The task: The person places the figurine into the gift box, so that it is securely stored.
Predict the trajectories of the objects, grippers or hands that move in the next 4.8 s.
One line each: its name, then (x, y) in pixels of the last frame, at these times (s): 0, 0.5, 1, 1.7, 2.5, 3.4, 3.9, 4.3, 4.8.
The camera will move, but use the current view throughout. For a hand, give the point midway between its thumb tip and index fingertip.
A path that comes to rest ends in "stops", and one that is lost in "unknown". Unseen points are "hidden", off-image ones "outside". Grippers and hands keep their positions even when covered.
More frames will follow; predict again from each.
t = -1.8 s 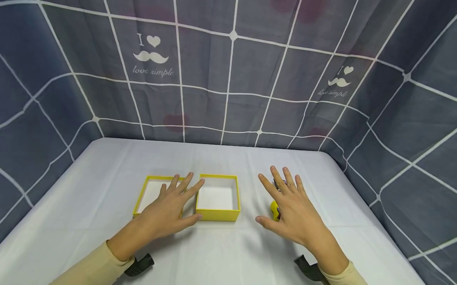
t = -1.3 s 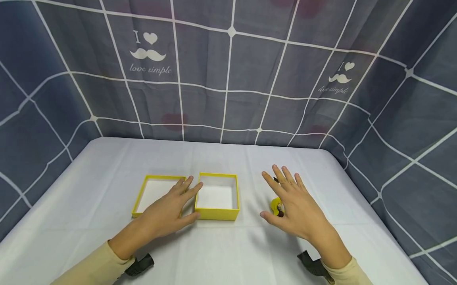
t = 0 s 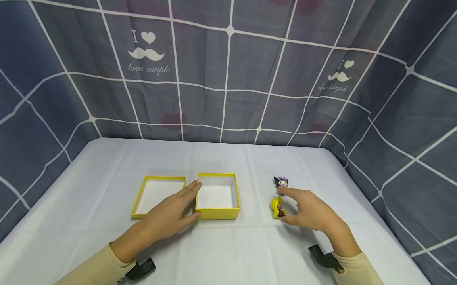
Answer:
yellow-haired doll figurine: (277, 208) (276, 209) (274, 209) (272, 209) (264, 203) (248, 197) (238, 197) (229, 198) (222, 197)
right hand: (279, 206) (277, 210) (273, 210) (271, 209) (262, 203) (246, 197) (234, 198) (224, 199) (217, 198)

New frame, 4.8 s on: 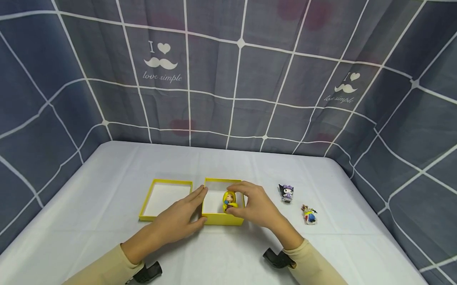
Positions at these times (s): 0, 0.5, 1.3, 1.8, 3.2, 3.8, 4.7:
yellow-haired doll figurine: (229, 201) (224, 201) (215, 202) (210, 204) (211, 208) stops
right hand: (225, 202) (219, 201) (210, 205) (207, 209) (212, 205) (220, 202) (234, 203)

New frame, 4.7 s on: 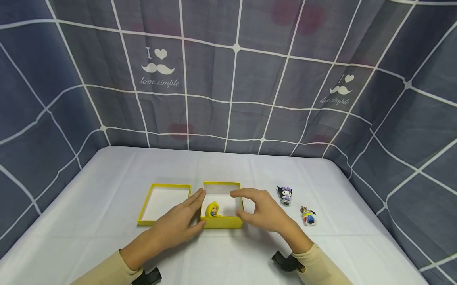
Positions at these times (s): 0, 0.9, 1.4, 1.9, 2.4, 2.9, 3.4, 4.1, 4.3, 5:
right hand: (232, 206) (258, 202) (270, 196) (277, 196) (283, 198) (285, 197) (284, 195) (284, 196) (284, 196) (279, 195)

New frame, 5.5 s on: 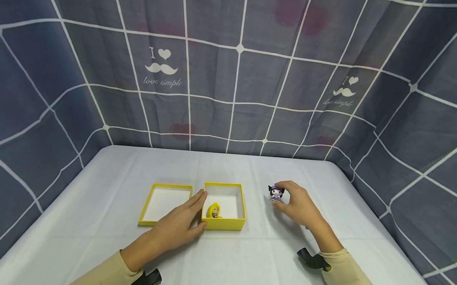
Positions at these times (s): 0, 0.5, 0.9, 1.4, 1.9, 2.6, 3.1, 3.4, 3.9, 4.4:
black and purple Kuromi figurine: (276, 194) (269, 195) (264, 196) (259, 193) (252, 193) (239, 197) (230, 199) (228, 199) (225, 200) (223, 201)
right hand: (274, 196) (267, 197) (262, 198) (255, 195) (248, 196) (233, 200) (225, 204) (222, 204) (219, 205) (217, 206)

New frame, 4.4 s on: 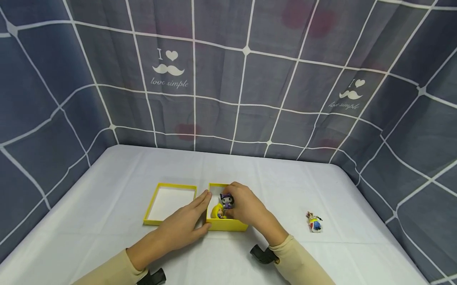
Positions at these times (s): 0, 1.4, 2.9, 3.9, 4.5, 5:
right hand: (221, 206) (219, 207) (226, 204) (250, 211) (283, 213) (304, 210)

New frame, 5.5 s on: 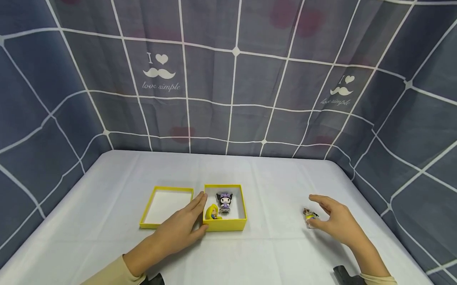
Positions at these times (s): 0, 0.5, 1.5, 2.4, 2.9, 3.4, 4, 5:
multicolored figurine with blue and red base: (311, 217) (310, 219) (302, 218) (280, 212) (270, 211) (259, 211) (245, 209) (236, 207)
right hand: (308, 211) (309, 221) (300, 222) (277, 217) (267, 215) (256, 215) (242, 213) (232, 210)

